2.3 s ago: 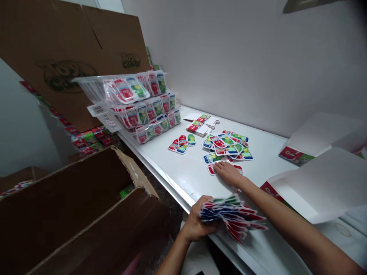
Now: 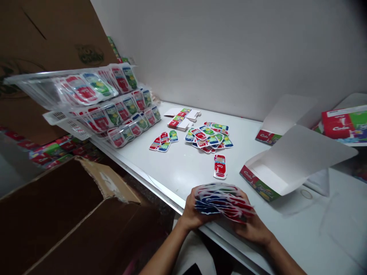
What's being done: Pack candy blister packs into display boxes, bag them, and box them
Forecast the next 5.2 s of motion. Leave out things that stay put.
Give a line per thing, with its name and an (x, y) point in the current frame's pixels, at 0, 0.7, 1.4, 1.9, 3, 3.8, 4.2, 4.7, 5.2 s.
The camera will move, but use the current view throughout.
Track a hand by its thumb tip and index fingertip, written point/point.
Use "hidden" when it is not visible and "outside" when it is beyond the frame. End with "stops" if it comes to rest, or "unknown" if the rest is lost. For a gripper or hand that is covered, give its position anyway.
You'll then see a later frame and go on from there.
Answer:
bunch of red and green candy blister packs: (222, 202) (227, 195) (301, 178) (340, 208) (278, 197) (271, 198) (268, 201) (263, 201) (263, 213)
Cola and Sprite display box: (266, 178) (266, 178) (266, 178) (274, 177) (265, 197) (270, 200) (270, 204) (270, 207) (271, 212)
right hand: (227, 218)/(229, 185) (229, 210)/(229, 182) (313, 194)/(301, 168) outside/(355, 204) (279, 194)/(277, 195) (270, 194)/(273, 172) (269, 197)/(267, 174) (261, 219)/(261, 177) (270, 232)/(249, 185)

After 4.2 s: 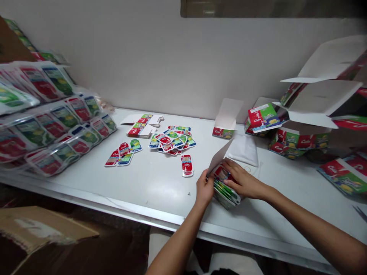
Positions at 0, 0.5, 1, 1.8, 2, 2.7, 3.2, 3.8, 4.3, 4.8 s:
bunch of red and green candy blister packs: (225, 186) (221, 188) (222, 197) (236, 201) (233, 202) (234, 204) (231, 200) (233, 199) hidden hidden
Cola and Sprite display box: (225, 189) (225, 191) (225, 194) (238, 203) (235, 202) (237, 204) (234, 202) (235, 201) (232, 197) (231, 199)
left hand: (212, 174)/(214, 168) (209, 183)/(210, 177) (212, 210)/(204, 195) (234, 187)/(241, 185) (237, 205)/(245, 199) (242, 180)/(240, 177) (224, 190)/(208, 177) (216, 196)/(222, 190) (223, 201)/(215, 183) (220, 187)/(213, 181)
right hand: (225, 183)/(222, 165) (222, 203)/(218, 169) (229, 211)/(210, 178) (255, 194)/(242, 187) (252, 194)/(241, 187) (246, 200)/(240, 190) (244, 201)/(239, 192) (255, 209)/(240, 198) (244, 203)/(243, 190) (242, 201)/(236, 180)

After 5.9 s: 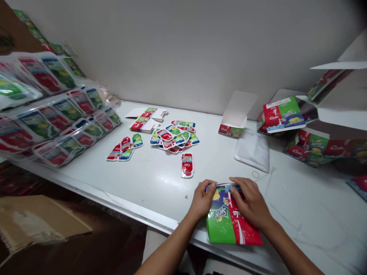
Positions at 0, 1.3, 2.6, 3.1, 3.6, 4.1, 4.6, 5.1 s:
Cola and Sprite display box: (232, 215) (234, 217) (210, 201) (211, 200) (211, 205) stops
clear plastic bag: hidden hidden (254, 148) (291, 155) (237, 152) (219, 156) (213, 144) (215, 135)
left hand: (217, 183)/(218, 187) (215, 194)/(212, 185) (204, 186)/(206, 183) (199, 185)/(205, 180) (225, 165)/(217, 150) (196, 149)/(198, 163) (204, 158)/(193, 153) (189, 148)/(179, 134)
right hand: (232, 190)/(229, 181) (244, 187)/(235, 187) (250, 152)/(249, 152) (322, 128)/(309, 127) (263, 109)/(260, 113) (237, 145)/(244, 138) (221, 151)/(219, 151) (213, 150)/(210, 152)

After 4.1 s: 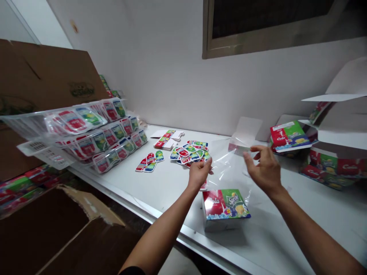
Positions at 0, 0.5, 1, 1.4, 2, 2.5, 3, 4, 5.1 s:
clear plastic bag: (229, 164) (225, 156) (226, 149) (227, 162) (234, 191) (246, 216) (248, 216) (230, 203) (224, 203)
left hand: (212, 158)/(213, 171) (218, 168)/(209, 164) (205, 159)/(198, 148) (208, 169)/(206, 160) (204, 216)/(211, 203) (218, 221)/(205, 189) (217, 217)/(206, 185) (216, 230)/(203, 186) (203, 182)/(205, 179)
right hand: (243, 155)/(248, 150) (231, 162)/(230, 162) (225, 161)/(223, 164) (236, 175)/(234, 177) (261, 222)/(252, 221) (256, 228)/(253, 232) (249, 215)/(250, 185) (238, 226)/(235, 195) (248, 191)/(238, 189)

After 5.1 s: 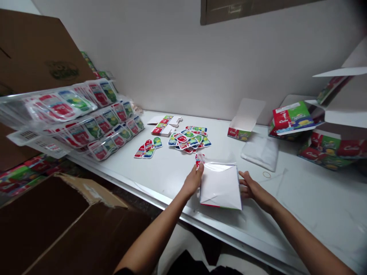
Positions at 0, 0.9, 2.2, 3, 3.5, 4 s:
clear plastic bag: (221, 187) (218, 196) (216, 199) (216, 199) (217, 199) (219, 196)
left hand: (201, 168)/(203, 165) (214, 198)/(198, 180) (193, 221)/(191, 222) (192, 233)/(192, 220) (194, 228)/(192, 225) (187, 215)/(200, 210)
right hand: (245, 176)/(235, 174) (239, 207)/(233, 205) (206, 237)/(207, 241) (195, 241)/(195, 241) unknown

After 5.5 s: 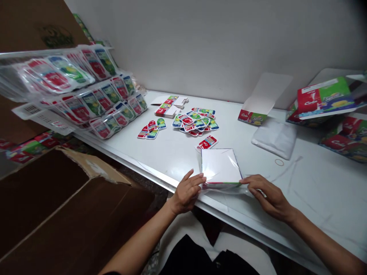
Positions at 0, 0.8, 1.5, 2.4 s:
left hand: (200, 194)/(202, 196) (199, 172)/(196, 181) (204, 170)/(200, 159) (207, 164)/(204, 158)
right hand: (252, 191)/(246, 189) (243, 173)/(244, 182) (245, 182)/(241, 178) (235, 165)/(237, 157)

